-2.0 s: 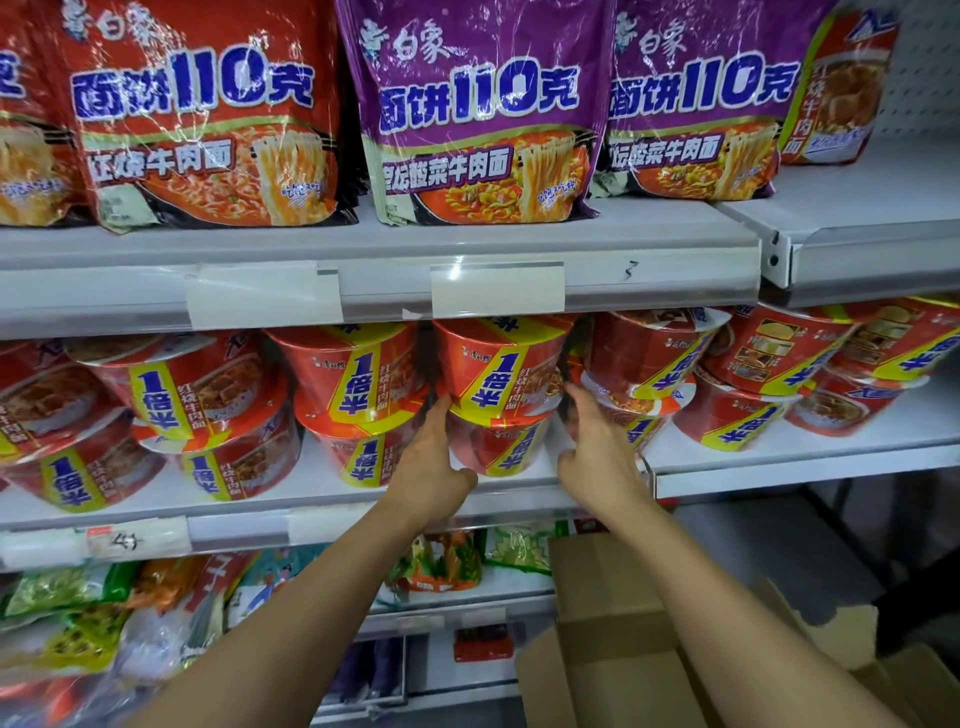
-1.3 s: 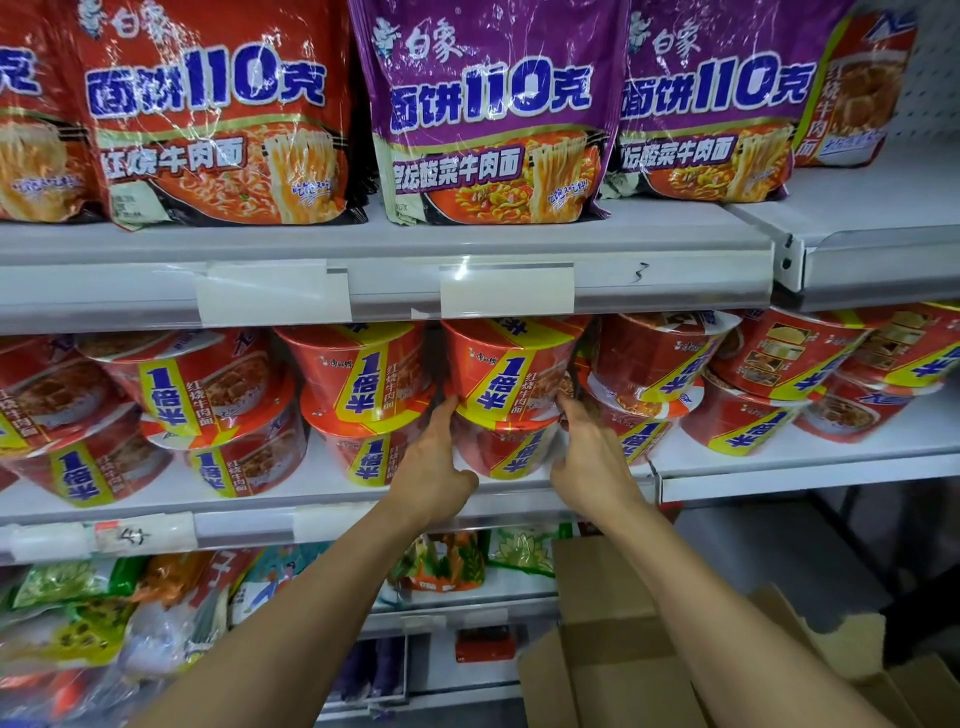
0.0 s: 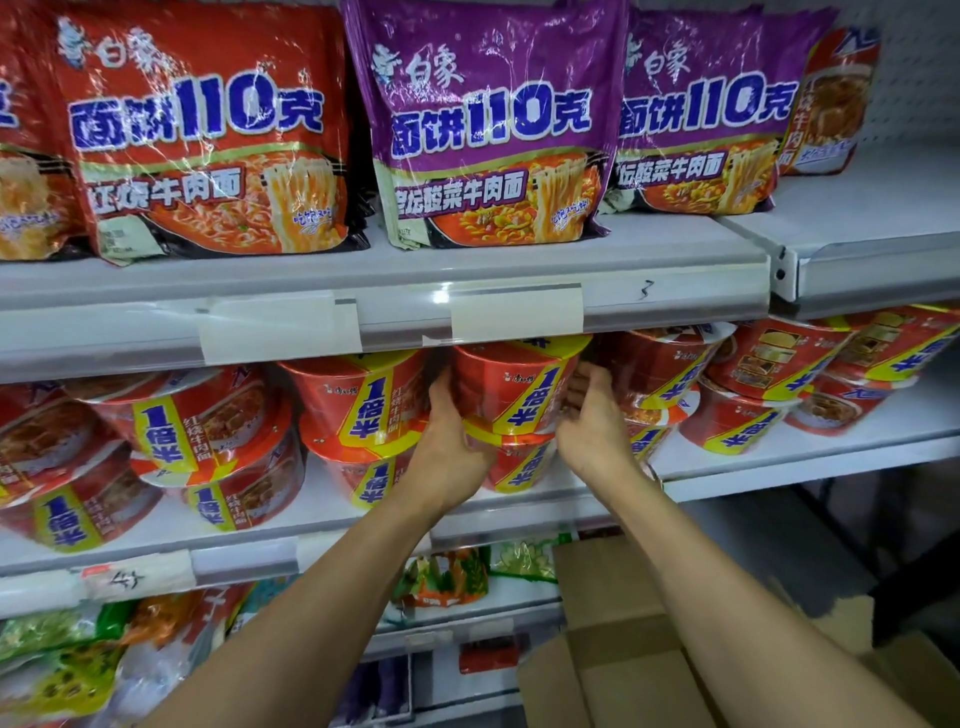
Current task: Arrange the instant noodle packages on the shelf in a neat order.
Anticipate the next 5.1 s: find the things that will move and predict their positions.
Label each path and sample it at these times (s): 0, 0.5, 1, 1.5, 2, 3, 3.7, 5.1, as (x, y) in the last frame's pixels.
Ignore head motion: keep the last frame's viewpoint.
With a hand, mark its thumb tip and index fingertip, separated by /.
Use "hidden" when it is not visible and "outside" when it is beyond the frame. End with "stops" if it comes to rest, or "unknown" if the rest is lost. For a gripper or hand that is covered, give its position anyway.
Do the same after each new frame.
red instant noodle bowl: (653, 428) (653, 428) (653, 428) (653, 428) (653, 428) (639, 441) (634, 443) (599, 439)
red instant noodle bowl: (777, 357) (777, 357) (777, 357) (783, 357) (797, 354) stops
red instant noodle bowl: (735, 420) (735, 420) (735, 420) (756, 419) (767, 416) (787, 417) stops
left hand: (514, 443)/(459, 355) (558, 465)/(553, 419) (763, 458)/(721, 396) (771, 439)/(705, 369) (773, 449)/(724, 385) (640, 472)/(628, 396) (662, 421)/(609, 355) (791, 439)/(752, 372)
right hand: (552, 411)/(568, 365) (706, 461)/(738, 429) (793, 409)/(808, 396) (817, 390)/(822, 399) (812, 399)/(800, 409) (697, 410)/(684, 381) (681, 399)/(697, 352) (829, 416)/(821, 379)

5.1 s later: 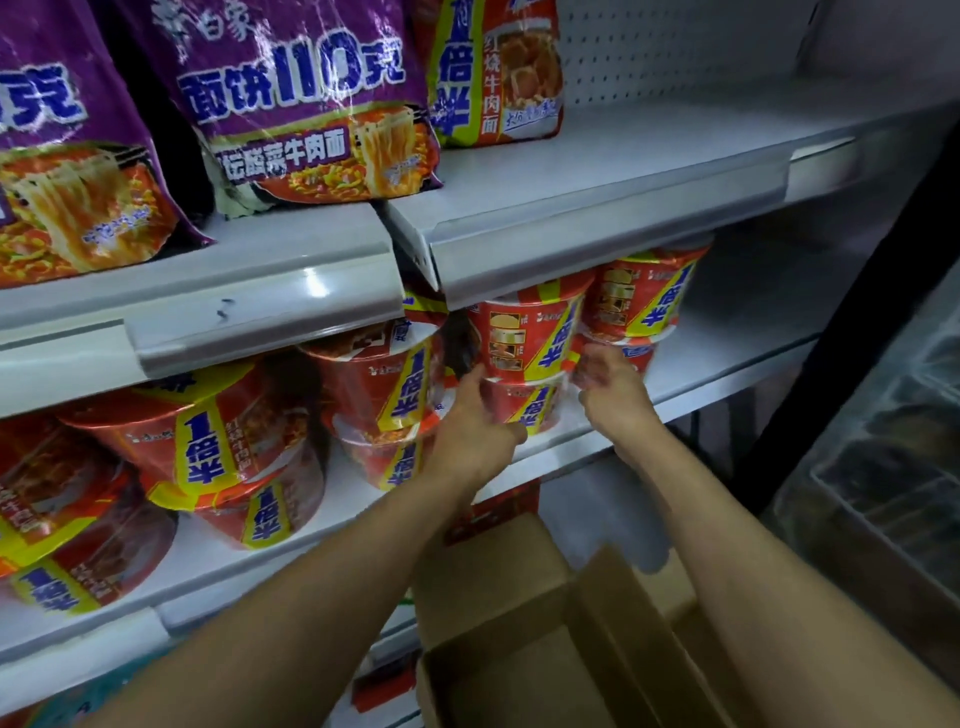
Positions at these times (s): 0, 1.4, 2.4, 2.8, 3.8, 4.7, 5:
red instant noodle bowl: (630, 356) (630, 356) (627, 361) (633, 355) (640, 359) (672, 345) (682, 341)
left hand: (524, 427)/(492, 360) (514, 430)/(488, 349) (653, 391)/(620, 325) (664, 391)/(624, 330) (623, 396)/(598, 329) (656, 391)/(608, 314) (640, 337)/(588, 278)
right hand: (575, 390)/(568, 352) (564, 368)/(567, 322) (675, 338)/(665, 297) (707, 344)/(688, 313) (680, 342)/(674, 311) (700, 328)/(710, 291) (702, 302)/(703, 277)

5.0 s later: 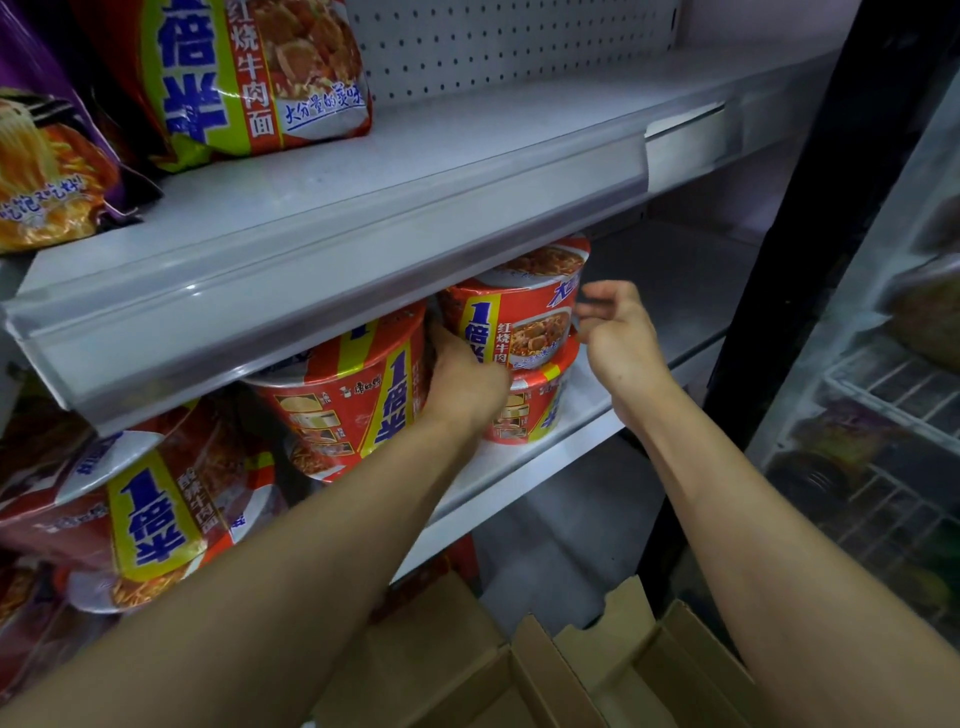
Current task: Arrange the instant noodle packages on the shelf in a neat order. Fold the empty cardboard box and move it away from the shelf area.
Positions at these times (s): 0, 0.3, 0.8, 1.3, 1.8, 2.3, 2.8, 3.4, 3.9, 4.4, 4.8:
left hand: (513, 377)/(445, 308) (559, 400)/(459, 321) (533, 389)/(451, 310) (514, 418)/(456, 327) (511, 425)/(457, 335) (525, 408)/(460, 318) (515, 436)/(469, 340) (506, 494)/(481, 407) outside/(412, 676) outside outside
right hand: (582, 323)/(579, 292) (570, 309)/(568, 282) (569, 314)/(562, 290) (580, 334)/(573, 303) (577, 353)/(558, 331) (556, 332)/(555, 302) (564, 352)/(555, 315) (563, 440)/(586, 388) outside/(613, 662) outside outside

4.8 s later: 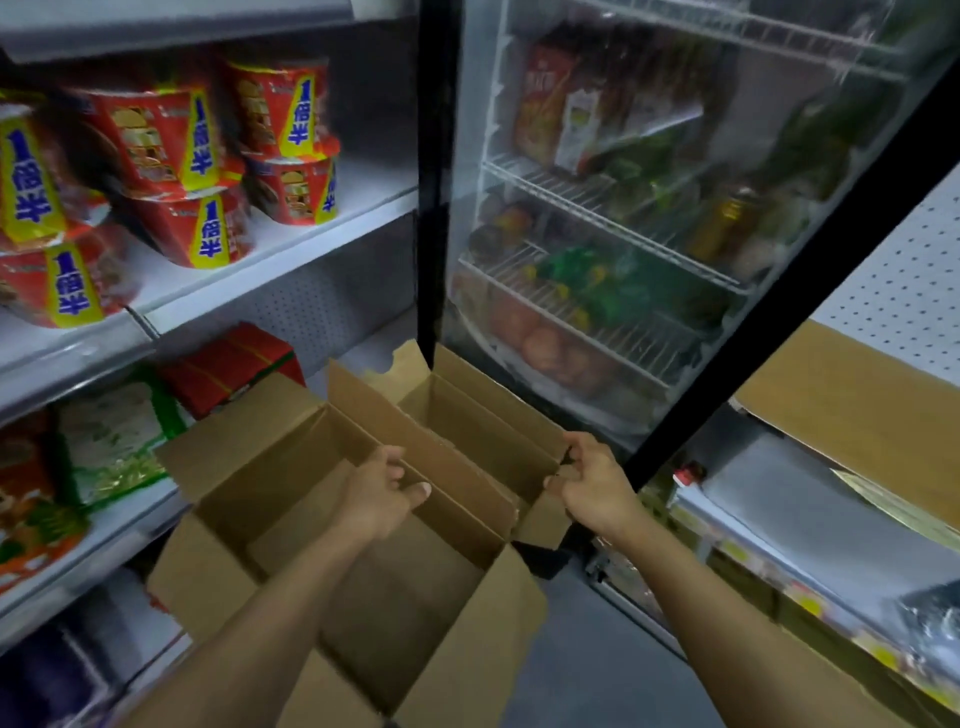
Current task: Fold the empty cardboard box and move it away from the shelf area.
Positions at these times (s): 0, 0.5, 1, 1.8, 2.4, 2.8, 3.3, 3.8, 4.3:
small narrow cardboard box: (473, 435) (473, 435) (473, 435) (473, 456) (468, 457) (474, 453) (512, 416) (530, 377) (403, 464)
left hand: (427, 487)/(406, 449) (514, 477)/(480, 453) (515, 440)/(487, 413) (483, 478)/(443, 443) (468, 476)/(420, 440) (470, 467)/(423, 435) (485, 431)/(457, 398) (483, 392)/(445, 363) (293, 526)/(218, 484)
right hand: (543, 477)/(560, 431) (598, 485)/(598, 453) (558, 462)/(560, 430) (534, 462)/(527, 408) (521, 433)/(512, 391) (540, 441)/(520, 402) (576, 366)/(552, 324) (615, 291)/(596, 239) (509, 346)/(479, 293)

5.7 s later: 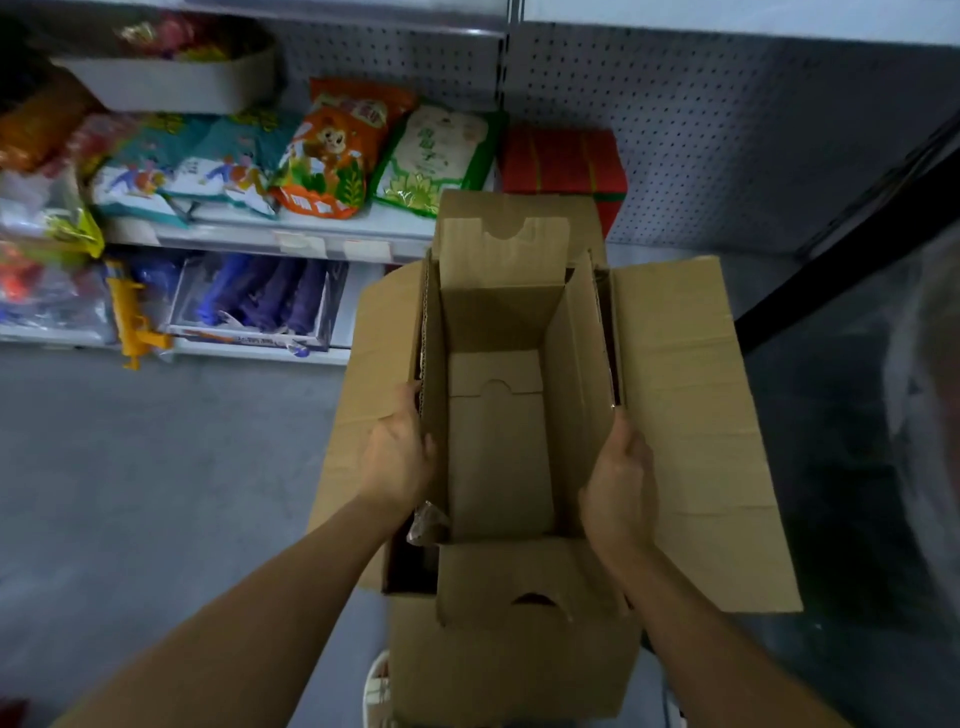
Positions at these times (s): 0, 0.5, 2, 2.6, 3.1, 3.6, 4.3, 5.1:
small narrow cardboard box: (502, 420) (499, 415) (500, 422) (440, 452) (70, 484) outside outside outside
large cardboard box: (518, 465) (518, 465) (503, 468) (458, 488) (194, 507) outside outside outside
left hand: (427, 425)/(417, 376) (374, 410)/(363, 401) (350, 409)/(326, 407) (264, 429)/(254, 426) outside outside outside unknown
right hand: (582, 470)/(621, 407) (618, 441)/(661, 420) (653, 440)/(700, 401) (630, 415)/(630, 402) (279, 372)/(288, 348) outside outside outside

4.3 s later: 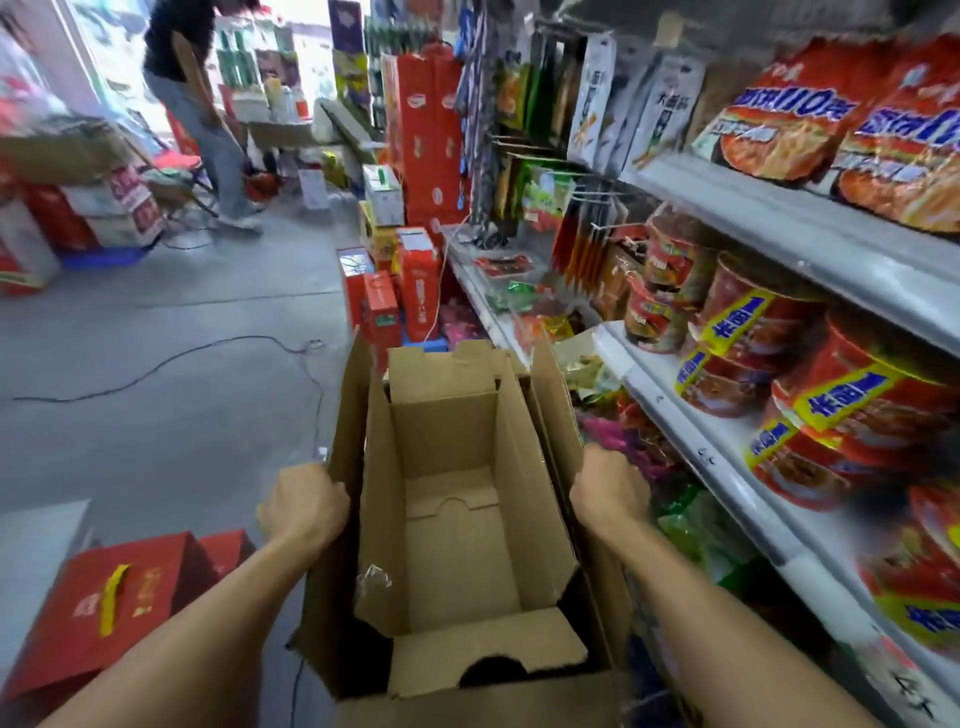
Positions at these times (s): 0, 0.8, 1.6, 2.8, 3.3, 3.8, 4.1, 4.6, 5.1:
small narrow cardboard box: (458, 522) (324, 288) (261, 208) (110, 161) (78, 144) (86, 128) (92, 122) (79, 140) (73, 170)
large cardboard box: (465, 558) (333, 301) (275, 218) (119, 168) (89, 150) (95, 133) (104, 127) (90, 142) (83, 170)
left hand: (331, 477)/(322, 482) (238, 274)/(240, 284) (190, 208)/(191, 216) (42, 161)/(46, 163) (17, 143)/(22, 145) (31, 127)/(36, 127) (49, 128)/(55, 126) (49, 149)/(52, 148) (54, 178)/(57, 181)
right hand: (589, 473)/(589, 462) (402, 252)/(404, 248) (311, 180)/(311, 179) (157, 143)/(158, 143) (122, 127)/(124, 128) (119, 115)/(121, 115) (114, 109)/(114, 109) (94, 127)/(92, 127) (89, 160)/(86, 161)

